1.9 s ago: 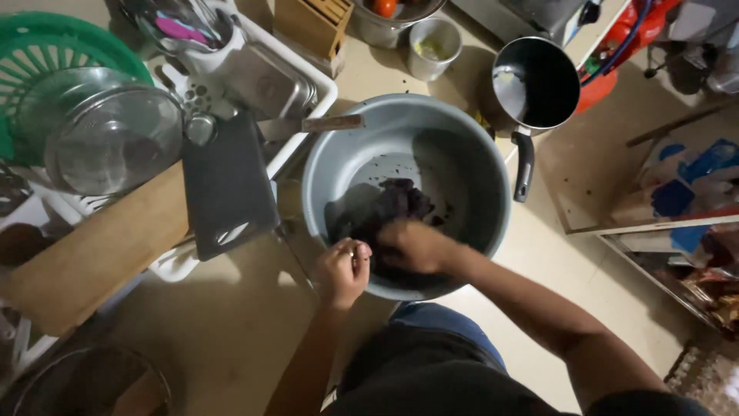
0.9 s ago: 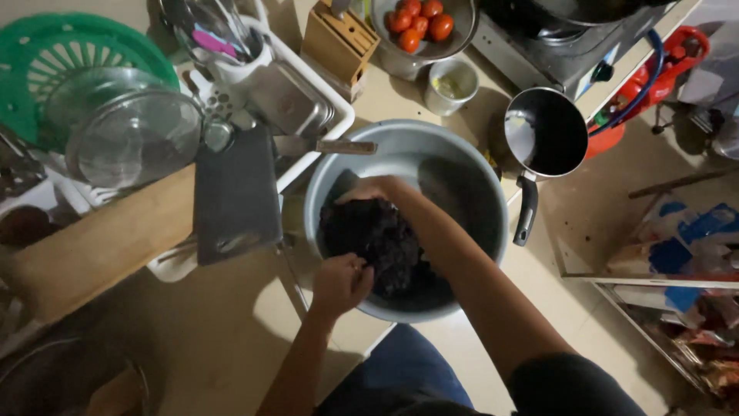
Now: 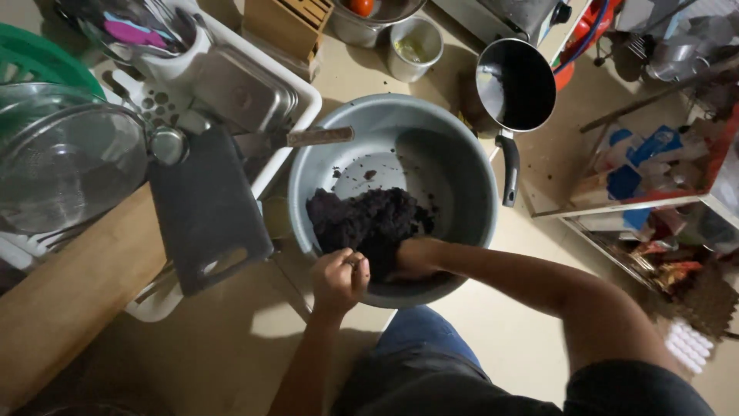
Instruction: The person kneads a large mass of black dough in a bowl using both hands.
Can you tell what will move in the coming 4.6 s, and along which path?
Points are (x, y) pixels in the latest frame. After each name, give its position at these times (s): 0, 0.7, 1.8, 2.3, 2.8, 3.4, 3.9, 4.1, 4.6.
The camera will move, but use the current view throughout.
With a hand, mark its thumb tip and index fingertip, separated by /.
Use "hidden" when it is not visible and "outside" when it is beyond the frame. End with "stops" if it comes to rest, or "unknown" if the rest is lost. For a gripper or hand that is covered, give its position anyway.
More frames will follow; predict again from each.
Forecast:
black dough: (369, 223) (376, 215) (389, 213) (376, 205) (373, 217) (387, 200) (383, 208) (384, 206) (369, 211)
large grey mixing bowl: (393, 200) (400, 199) (407, 182) (413, 193) (413, 183) (413, 181) (403, 177) (412, 176) (410, 178)
left hand: (366, 260)/(359, 265) (374, 251)/(361, 263) (370, 232)/(364, 244) (370, 231)/(363, 243) (377, 235)/(372, 239) (374, 234)/(369, 239) (380, 235)/(368, 246) (359, 221)/(358, 228) (353, 211)/(352, 222)
right hand: (394, 281)/(410, 270) (420, 162)/(422, 163) (398, 263)/(393, 259) (409, 242)/(396, 237) (326, 175)/(328, 184) (392, 242)/(383, 222) (424, 196)/(417, 193) (404, 159)/(396, 164) (388, 247)/(374, 226)

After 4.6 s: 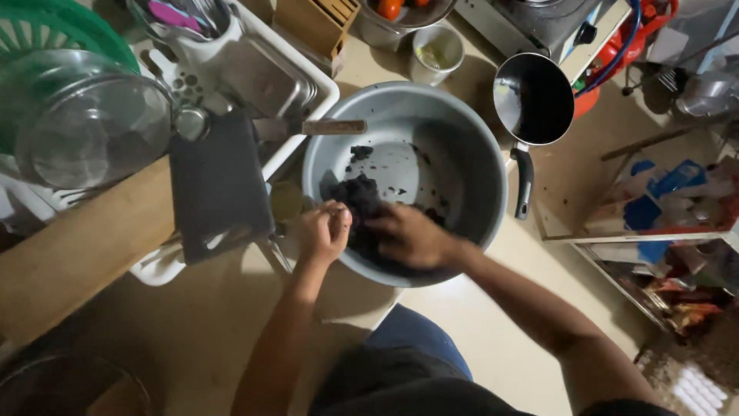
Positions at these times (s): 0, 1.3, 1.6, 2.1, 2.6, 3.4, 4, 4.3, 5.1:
black dough: (365, 214) (382, 241) (385, 220) (389, 198) (380, 210) (391, 215) (383, 204) (383, 216) (360, 236)
large grey mixing bowl: (404, 184) (406, 197) (416, 195) (412, 196) (409, 190) (406, 189) (418, 191) (410, 201) (400, 204)
left hand: (347, 212)/(346, 223) (346, 214)/(345, 223) (355, 214)/(353, 219) (358, 213)/(354, 223) (360, 227)/(355, 228) (349, 220)/(343, 229) (353, 204)/(340, 193) (356, 231)/(355, 213) (344, 241)/(345, 233)
right hand: (381, 250)/(369, 229) (326, 190)/(330, 201) (395, 258)/(396, 249) (367, 232)/(362, 210) (369, 148)/(371, 155) (386, 267)/(373, 259) (366, 243)/(357, 232) (383, 265)/(365, 236) (366, 264)/(362, 242)

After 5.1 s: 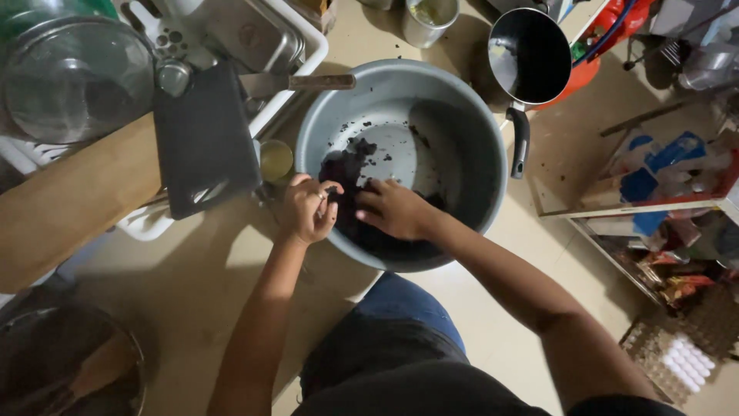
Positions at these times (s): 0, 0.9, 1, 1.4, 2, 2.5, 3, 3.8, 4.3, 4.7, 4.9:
black dough: (356, 196) (377, 194) (375, 198) (370, 186) (352, 168) (365, 172) (377, 200) (366, 154) (372, 165) (379, 182) (373, 173)
large grey mixing bowl: (401, 165) (398, 157) (397, 159) (403, 156) (402, 156) (403, 153) (409, 152) (405, 142) (414, 143) (408, 147) (402, 143)
left hand: (339, 200)/(340, 192) (338, 201)/(336, 199) (336, 201)/(334, 197) (343, 202)/(341, 196) (346, 209)/(342, 205) (351, 201)/(345, 199) (348, 196)/(346, 195) (348, 183)/(343, 186) (351, 182)/(343, 184) (345, 181)/(339, 183) (340, 176)/(336, 178)
right hand: (361, 225)/(358, 203) (434, 195)/(423, 191) (421, 199)/(425, 200) (405, 164)/(393, 166) (339, 166)/(349, 174) (376, 124)/(371, 119) (359, 198)/(363, 193) (364, 191)/(356, 172) (346, 106)/(346, 120) (351, 157)/(355, 157) (382, 207)/(392, 203)

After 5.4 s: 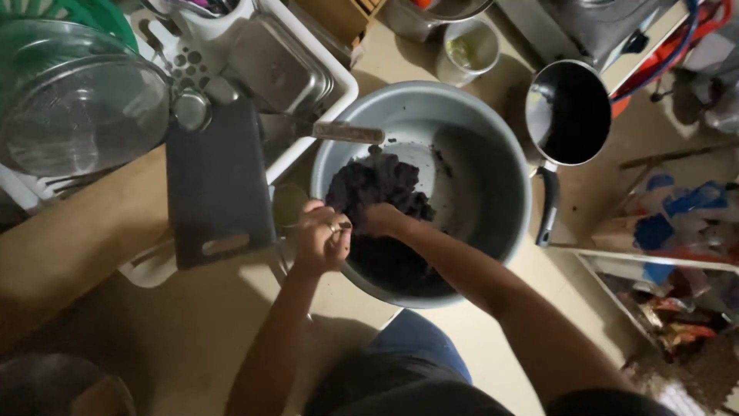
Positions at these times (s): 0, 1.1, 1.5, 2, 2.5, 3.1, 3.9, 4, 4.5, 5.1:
black dough: (381, 196) (398, 236) (386, 219) (399, 232) (410, 230) (388, 257) (400, 272) (397, 283) (392, 277) (383, 246)
large grey mixing bowl: (420, 194) (427, 203) (435, 204) (395, 223) stops
left hand: (350, 232)/(346, 233) (363, 243)/(356, 249) (372, 250)/(370, 253) (377, 242)/(369, 243) (398, 221)/(384, 189) (384, 245)/(375, 239) (392, 261)/(401, 236) (398, 243)/(400, 222) (372, 237)/(362, 209) (354, 271)/(352, 243)
right hand: (360, 231)/(363, 224) (412, 277)/(410, 254) (388, 236)/(380, 227) (436, 258)/(426, 242) (417, 278)/(450, 209) (403, 235)/(401, 207) (421, 248)/(421, 224) (409, 247)/(404, 220) (405, 248)/(402, 238) (393, 214)/(398, 193)

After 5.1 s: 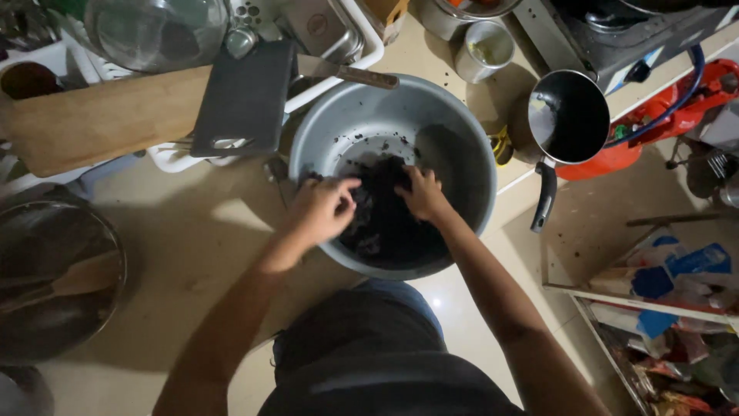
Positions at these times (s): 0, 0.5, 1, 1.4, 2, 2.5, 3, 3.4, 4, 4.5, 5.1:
black dough: (381, 214) (359, 229) (381, 221) (382, 208) (389, 211) (393, 206) (395, 194) (391, 203) (399, 211) (389, 201) (398, 205)
large grey mixing bowl: (393, 177) (395, 196) (419, 189) (425, 196) (428, 185) (431, 178) (434, 194) (436, 197) (444, 188) (434, 174) (430, 176)
left hand: (353, 207)/(358, 182) (306, 204)/(282, 173) (334, 166)/(332, 138) (343, 167)/(344, 143) (346, 149)/(335, 120) (347, 146)/(325, 113) (357, 149)/(343, 116) (355, 147)/(340, 113) (352, 146)/(340, 112) (347, 150)/(342, 117) (346, 154)/(340, 119)
right hand: (398, 185)/(408, 170) (327, 188)/(326, 192) (403, 267)/(395, 245) (382, 228)/(382, 222) (362, 144)/(356, 154) (399, 242)/(395, 216) (399, 235)/(394, 210) (415, 154)/(401, 159) (384, 201)/(385, 199) (387, 227)/(386, 204) (430, 181)/(420, 168)

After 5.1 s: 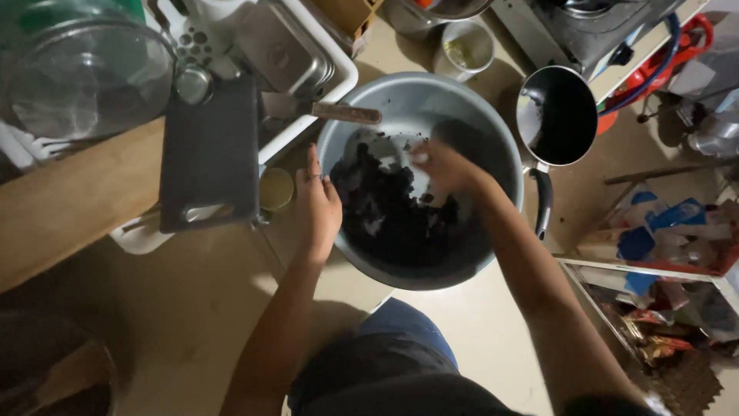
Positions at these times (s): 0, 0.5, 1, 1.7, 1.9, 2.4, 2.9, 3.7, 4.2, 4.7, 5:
black dough: (390, 210) (399, 226) (378, 206) (386, 213) (395, 223) (396, 208) (400, 228) (382, 195) (379, 196) (384, 196) (387, 210)
large grey mixing bowl: (419, 180) (427, 180) (428, 179) (428, 188) (427, 184) (439, 193) (437, 202) (428, 177) (424, 183) (425, 175) (421, 174)
left hand: (326, 178)/(312, 143) (330, 174)/(316, 141) (332, 165)/(323, 133) (335, 167)/(324, 133) (331, 164)/(321, 130) (347, 162)/(342, 129) (350, 163)/(346, 134) (336, 189)/(321, 158) (333, 192)/(317, 161) (334, 188)/(315, 158) (331, 186)/(313, 155)
right hand: (419, 180)/(407, 167) (363, 209)/(362, 205) (358, 246)/(360, 227) (361, 156)/(355, 154) (359, 196)/(357, 187) (377, 233)/(387, 235) (442, 265)/(442, 254) (357, 201)/(370, 187) (390, 229)/(382, 190) (375, 133)/(372, 136) (369, 194)/(362, 183)

